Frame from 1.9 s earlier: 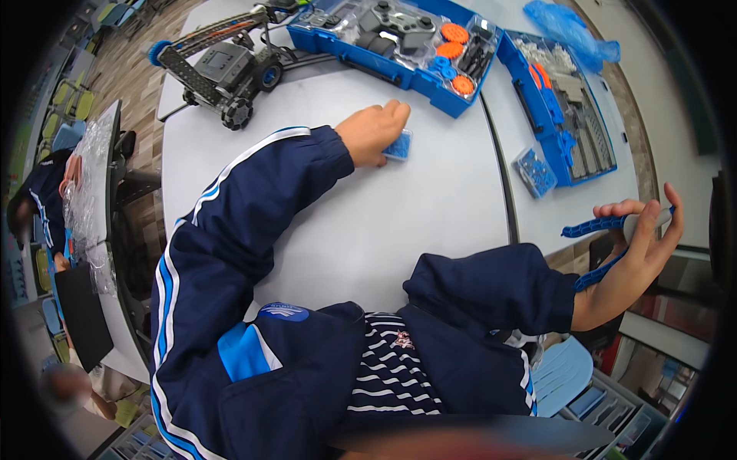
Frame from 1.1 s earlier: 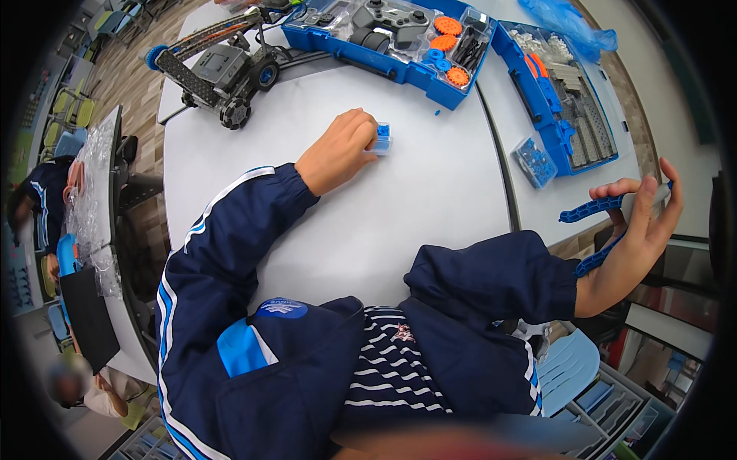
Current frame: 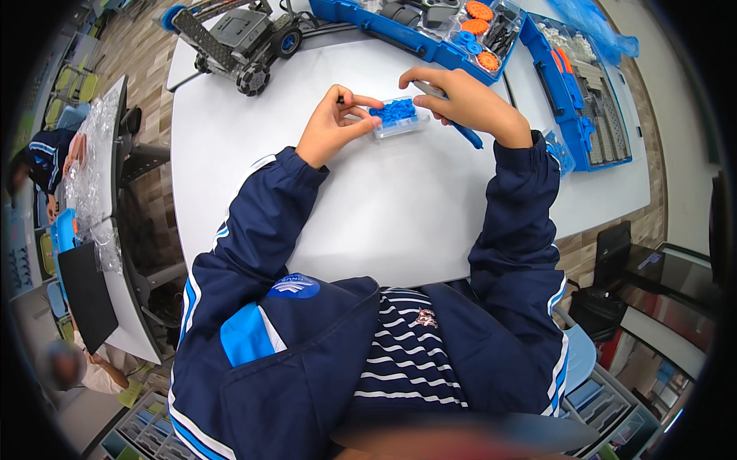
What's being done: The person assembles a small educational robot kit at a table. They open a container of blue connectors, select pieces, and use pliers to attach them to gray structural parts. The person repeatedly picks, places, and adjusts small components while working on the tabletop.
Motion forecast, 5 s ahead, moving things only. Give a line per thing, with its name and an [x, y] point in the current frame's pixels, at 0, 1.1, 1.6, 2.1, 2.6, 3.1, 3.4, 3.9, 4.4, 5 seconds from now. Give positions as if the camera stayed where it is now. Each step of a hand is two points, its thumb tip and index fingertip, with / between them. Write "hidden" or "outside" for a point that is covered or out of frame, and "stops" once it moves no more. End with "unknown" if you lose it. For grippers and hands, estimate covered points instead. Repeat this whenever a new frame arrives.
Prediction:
blue-handled pliers: [449, 108] [490, 101] [436, 109] [436, 129] stops
left hand: [375, 120]/[351, 106] [384, 138]/[360, 117] [387, 137]/[360, 116] [350, 101]/[350, 101] outside outside outside outside outside [498, 227]/[535, 205]
right hand: [412, 100]/[404, 86] [479, 102]/[490, 98] [425, 112]/[428, 106] [418, 149]/[419, 100] [405, 142]/[414, 103] [409, 138]/[419, 105] [409, 139]/[420, 108] [401, 136]/[415, 109] [398, 135]/[410, 114] [541, 163]/[567, 146]

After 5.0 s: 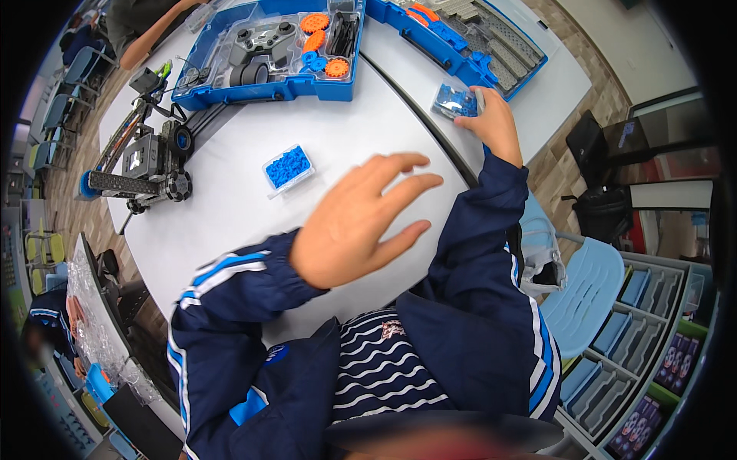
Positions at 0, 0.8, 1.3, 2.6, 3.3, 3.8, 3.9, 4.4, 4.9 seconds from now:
clear box of mixed blue and gray connectors: [456, 102] [420, 107] [392, 115] [382, 113] stops
gray wheeled robot: [147, 159] [147, 159] [147, 159] [149, 169] [142, 191] [149, 186] [145, 193] [140, 197] [150, 192]
left hand: [416, 223]/[438, 183] [405, 175]/[397, 136] [399, 175]/[377, 132] [125, 169]/[81, 191] [101, 194]/[60, 224] [133, 176]/[119, 168] [128, 173]/[114, 169] [104, 169]/[103, 171] [125, 162]/[101, 151]
right hand: [457, 121]/[473, 89] [425, 127]/[433, 89] [398, 134]/[400, 97] [213, 223]/[207, 210] [147, 153]/[160, 145] [143, 144]/[147, 146] [144, 148]/[148, 152] [142, 149]/[146, 143] [132, 168]/[148, 162]

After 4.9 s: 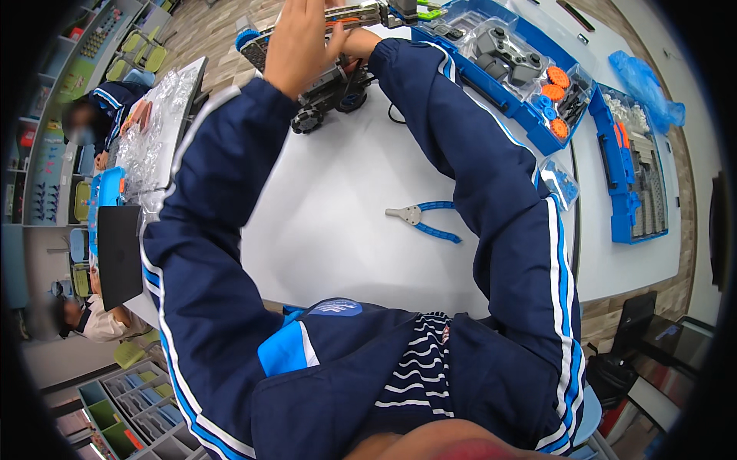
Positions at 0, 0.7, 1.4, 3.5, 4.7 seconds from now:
gray wheeled robot: [327, 76] [314, 64] [322, 67] [339, 66] [339, 66]
small white connector: hidden hidden hidden [415, 114] [423, 139]
black cable: [390, 112] [391, 104] [392, 99] [399, 89] [399, 89]
left hand: [342, 33]/[329, 4] [351, 73]/[317, 41] [361, 69]/[319, 39] [420, 92]/[420, 125] [422, 135]/[421, 128]
right hand: [319, 44]/[332, 52] [325, 51]/[333, 39] [351, 41]/[359, 48] [405, 122]/[412, 122] [416, 146]/[413, 133]

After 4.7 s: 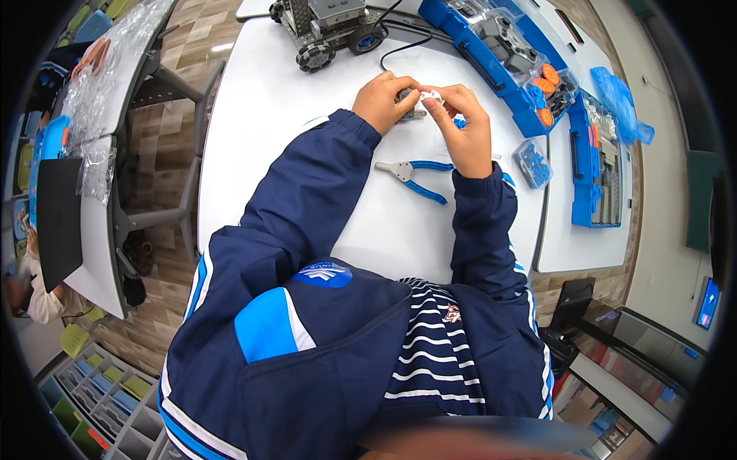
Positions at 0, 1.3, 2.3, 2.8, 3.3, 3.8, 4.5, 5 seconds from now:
blue-handled pliers: [412, 175] [412, 175] [412, 175] [412, 175] [412, 171] [398, 168] stops
small gray plate with blue pins: [408, 106] [400, 109] [397, 110] [398, 105] [396, 89] [388, 93] [404, 128] [386, 109]
short gray beam: hidden [413, 101] [408, 100] [409, 89] [410, 78] [394, 79] [413, 131] [427, 126]
short gray beam: hidden [419, 120] [415, 119] [413, 110] [410, 98] [386, 104] [404, 210] [412, 276]
left hand: [416, 95]/[414, 89] [396, 126]/[403, 95] [392, 126]/[398, 98] [396, 123]/[400, 86] [399, 111]/[400, 72] [388, 86]/[399, 75] [402, 135]/[401, 122] [388, 111]/[399, 110]
right hand: [424, 103]/[421, 90] [587, 129]/[590, 129] [628, 128]/[625, 135] [629, 126]/[635, 126] [402, 182]/[413, 147] [388, 174]/[404, 147] [407, 133]/[407, 131] [425, 126]/[409, 121]

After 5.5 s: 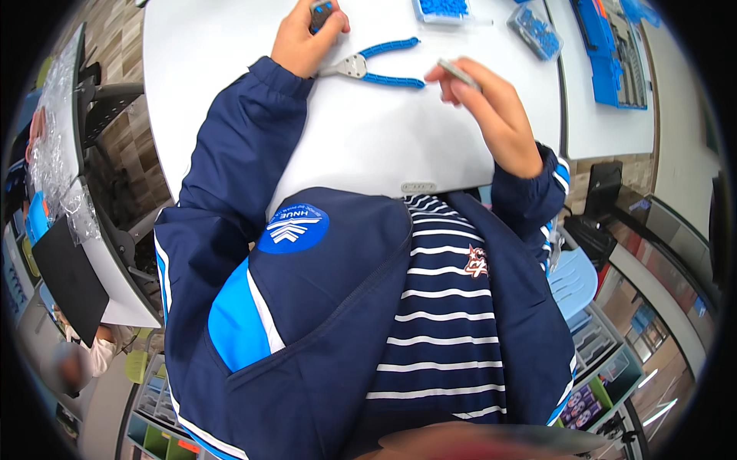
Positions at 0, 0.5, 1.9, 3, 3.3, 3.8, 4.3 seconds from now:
small gray plate with blue pins: [320, 15] [306, 18] [280, 17] [281, 16] stops
short gray beam: [458, 75] hidden [624, 112] [618, 111] [637, 108] [621, 38] [620, 39]
left hand: [342, 15]/[337, 13] [327, 17]/[323, 15] [302, 13]/[295, 8] [303, 10]/[295, 7] [305, 11]/[298, 8] stops
right hand: [456, 92]/[436, 84] [407, 201]/[419, 173] [617, 104]/[618, 109] [611, 109]/[615, 110] [632, 108]/[637, 108] [621, 41]/[621, 36] [623, 44]/[623, 40]

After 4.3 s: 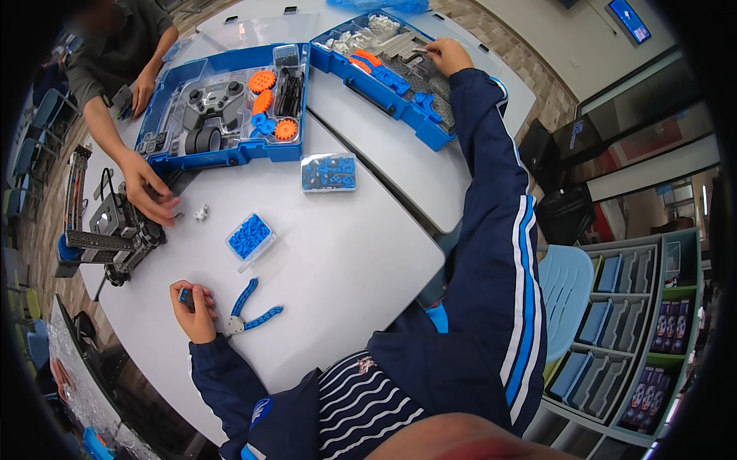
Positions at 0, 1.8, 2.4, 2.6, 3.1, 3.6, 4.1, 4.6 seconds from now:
blue-handled pliers: [243, 317] [243, 317] [243, 317] [243, 317] [243, 310] [211, 282] [222, 291] [287, 217]
small gray plate with blue pins: [185, 297] hidden [184, 296] [184, 293] [191, 279] [193, 280] [197, 280] [201, 272]
right hand: [425, 53]/[423, 48] [424, 54]/[418, 53] [428, 51]/[427, 47] [391, 92]/[379, 82] [257, 315]/[233, 292] [221, 288]/[209, 263] [227, 301]/[225, 275] [287, 232]/[293, 196]

